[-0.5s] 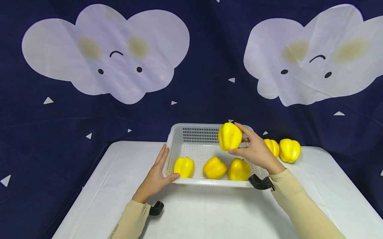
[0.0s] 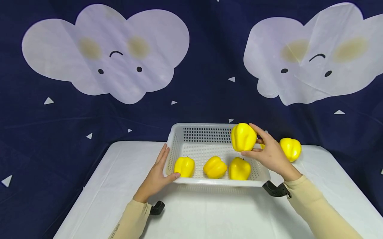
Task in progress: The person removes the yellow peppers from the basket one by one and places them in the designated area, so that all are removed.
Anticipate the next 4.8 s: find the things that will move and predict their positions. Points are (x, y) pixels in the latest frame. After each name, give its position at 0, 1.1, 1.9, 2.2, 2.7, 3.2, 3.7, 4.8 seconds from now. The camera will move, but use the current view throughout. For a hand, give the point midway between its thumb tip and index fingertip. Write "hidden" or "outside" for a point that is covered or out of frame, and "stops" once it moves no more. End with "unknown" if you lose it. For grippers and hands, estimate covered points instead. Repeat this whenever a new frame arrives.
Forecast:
yellow bell pepper: (244, 137) (272, 143) (288, 147) (293, 148) (305, 150) (310, 150) (313, 150) (317, 150)
right hand: (247, 138) (276, 144) (292, 148) (298, 148) (309, 149) (315, 151) (320, 152) (324, 151)

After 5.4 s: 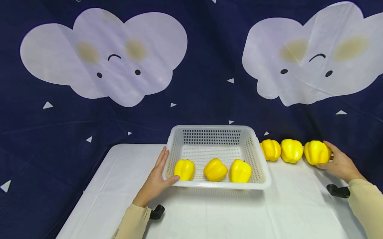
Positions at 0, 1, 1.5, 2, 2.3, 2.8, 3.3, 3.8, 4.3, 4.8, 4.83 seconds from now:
right hand: (324, 154) (322, 155) (322, 154) (331, 152) (333, 150) (319, 149) (303, 152) (281, 155) (263, 159) (248, 160) (247, 161)

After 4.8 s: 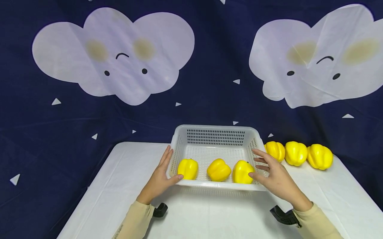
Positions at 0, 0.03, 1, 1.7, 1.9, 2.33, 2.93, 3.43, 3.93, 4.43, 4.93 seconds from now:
yellow bell pepper: (244, 173) (244, 173) (244, 173) (241, 170) (241, 170) (241, 170) (242, 168) (243, 165) (246, 164) (251, 164) (263, 167)
right hand: (252, 162) (251, 162) (239, 167) (236, 170) (236, 170) (237, 170) (238, 166) (241, 164) (245, 164) (251, 166) (263, 169)

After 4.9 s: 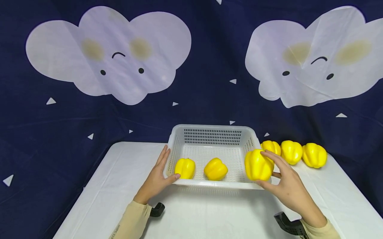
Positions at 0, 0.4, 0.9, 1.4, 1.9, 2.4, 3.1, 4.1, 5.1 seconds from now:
yellow bell pepper: (259, 165) (268, 166) (277, 164) (281, 163) (281, 163) (280, 167) (278, 171) stops
right hand: (260, 168) (269, 168) (280, 167) (285, 165) (285, 165) (284, 168) (281, 173) (280, 176) (282, 169)

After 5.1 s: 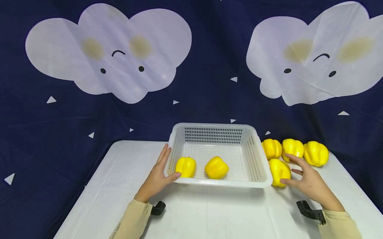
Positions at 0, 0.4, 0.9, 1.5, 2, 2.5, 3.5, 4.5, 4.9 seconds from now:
right hand: (283, 168) (279, 165) (266, 160) (245, 158) (230, 160) (222, 160) (212, 166) stops

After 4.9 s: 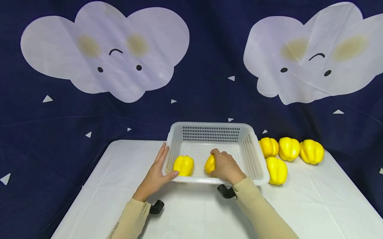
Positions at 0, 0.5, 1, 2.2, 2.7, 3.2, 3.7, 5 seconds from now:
yellow bell pepper: (214, 164) (214, 160) (216, 158) (233, 160) (244, 159) (255, 159) (267, 160) (291, 162)
right hand: (211, 164) (214, 160) (217, 157) (235, 159) (246, 159) (258, 160) (270, 161) (294, 164)

